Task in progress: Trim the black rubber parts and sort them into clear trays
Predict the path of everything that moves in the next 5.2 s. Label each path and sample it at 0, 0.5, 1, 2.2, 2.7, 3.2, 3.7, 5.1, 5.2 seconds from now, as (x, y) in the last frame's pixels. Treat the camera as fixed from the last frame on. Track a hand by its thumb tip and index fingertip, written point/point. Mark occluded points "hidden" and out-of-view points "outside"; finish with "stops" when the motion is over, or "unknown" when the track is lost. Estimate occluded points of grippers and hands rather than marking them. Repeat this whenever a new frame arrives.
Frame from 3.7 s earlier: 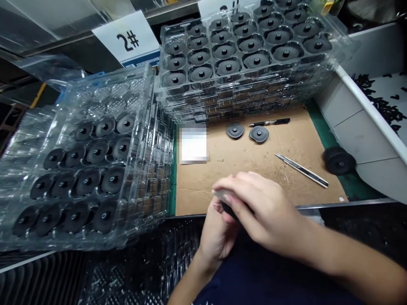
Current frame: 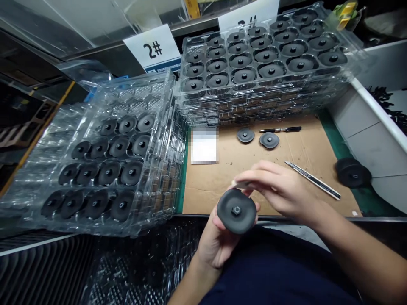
black rubber disc: (237, 211) (242, 210) (241, 208) (237, 203) (234, 227) hidden hidden hidden hidden
cream wedge sponge: (240, 184) (280, 183) (231, 190) (259, 182) stops
left hand: (221, 218)/(234, 187) (226, 218)/(240, 189) (223, 212)/(239, 190) (246, 218)/(216, 186) (216, 225)/(226, 228) (91, 297)/(86, 295) (133, 288)/(138, 274) (235, 179)/(233, 175) (235, 179)/(234, 176)
right hand: (254, 187)/(239, 185) (275, 190)/(265, 179) (248, 191)/(234, 192) (265, 203)/(256, 189) (248, 234)/(245, 230) unknown

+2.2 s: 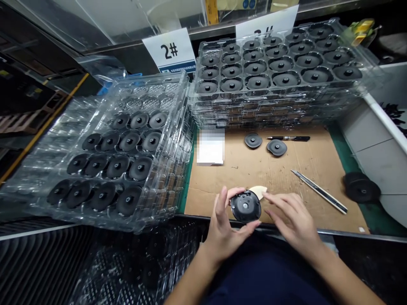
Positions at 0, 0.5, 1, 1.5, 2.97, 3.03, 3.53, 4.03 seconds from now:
black rubber disc: (245, 207) (240, 231) hidden hidden hidden hidden hidden hidden
black rubber disc: hidden hidden hidden hidden hidden hidden (283, 221) (230, 199)
cream wedge sponge: (258, 191) (258, 191) (258, 191) (258, 191) (258, 191) (258, 191) (258, 191) (274, 187)
left hand: (253, 224)/(226, 188) (222, 228)/(230, 232) (87, 290)/(82, 287) (130, 285)/(136, 271) (241, 183)/(239, 179) (241, 182)/(240, 179) (294, 252)/(293, 204) (220, 202)/(229, 186)
right hand: (271, 210)/(264, 195) (254, 240)/(250, 235) unknown

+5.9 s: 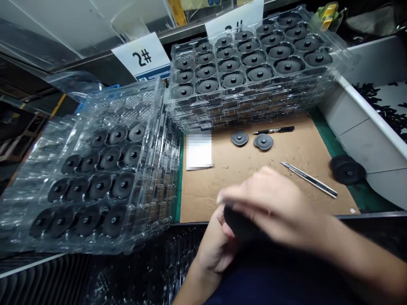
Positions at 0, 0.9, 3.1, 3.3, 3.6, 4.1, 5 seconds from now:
black rubber disc: hidden (228, 200) hidden (241, 217) (238, 210) (236, 213) (232, 218)
cream wedge sponge: (221, 197) (232, 222) (218, 236) (240, 190) (264, 205) (226, 198) (260, 208)
right hand: (246, 203)/(229, 197) (235, 217)/(219, 214) (234, 231)/(220, 229) (252, 190)/(236, 193) (265, 194)/(258, 192) (246, 218)/(226, 209) (260, 198)/(253, 198)

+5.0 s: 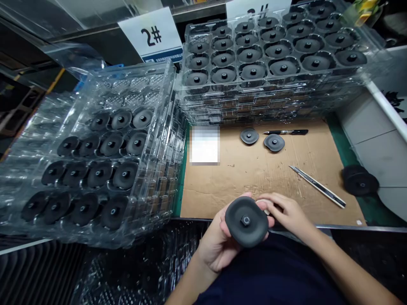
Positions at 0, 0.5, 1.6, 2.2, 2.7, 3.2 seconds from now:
black rubber disc: (246, 222) (247, 232) (245, 214) (242, 203) (241, 201) (243, 199)
cream wedge sponge: (266, 210) (233, 205) (261, 189) stops
silver utility knife: (319, 186) (319, 186) (317, 188) (292, 215) (286, 213) (299, 202)
left hand: (231, 224)/(249, 197) (245, 225)/(253, 206) (223, 206)/(249, 186) (253, 216)/(225, 192) (250, 209)/(224, 193) (257, 210)/(231, 182)
right hand: (267, 200)/(260, 199) (254, 211)/(236, 208) (300, 179)/(300, 176) (287, 219)/(278, 207) (281, 216)/(272, 205) (292, 206)/(284, 196)

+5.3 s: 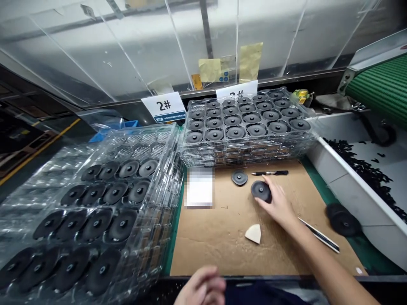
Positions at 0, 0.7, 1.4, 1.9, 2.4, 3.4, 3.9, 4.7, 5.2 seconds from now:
black rubber disc: (261, 191) (231, 268) (221, 253) (244, 268) (251, 274) (237, 252) (247, 261) (241, 262) (237, 258)
cream wedge sponge: (254, 233) (254, 233) (224, 278) (243, 246) (241, 244) (240, 278) (259, 252) (259, 240) (258, 243)
left hand: (216, 260)/(225, 246) (218, 263)/(235, 245) (228, 267)/(222, 232) (237, 286)/(240, 239) (244, 291)/(249, 247) (240, 269)/(232, 231) (241, 283)/(234, 235) (228, 265)/(245, 240) unknown
right hand: (258, 199)/(260, 178) (263, 243)/(255, 219) (231, 276)/(214, 266) (259, 263)/(244, 251) (253, 252)/(237, 246) (246, 272)/(229, 260) (268, 266)/(251, 253) (263, 239)/(253, 235) (242, 276)/(228, 271)

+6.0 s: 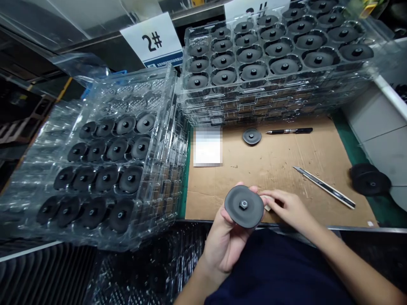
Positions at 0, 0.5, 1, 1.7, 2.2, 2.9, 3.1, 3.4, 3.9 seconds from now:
black rubber disc: (244, 206) (242, 207) (255, 211) (260, 228) (250, 221) (238, 213) (249, 216) (257, 217) (251, 206)
cream wedge sponge: (267, 202) (249, 233) (256, 197) (295, 193) (237, 208) (256, 187) stops
left hand: (228, 208)/(241, 187) (243, 210)/(237, 185) (247, 211)/(247, 187) (245, 229)/(261, 202) unknown
right hand: (270, 193)/(261, 191) (251, 228)/(233, 220) (281, 211)/(260, 206) (294, 203)/(284, 190) (265, 212)/(247, 212) (273, 201)/(262, 196) (276, 209)/(266, 202) (280, 235)/(268, 216) (305, 180)/(304, 177)

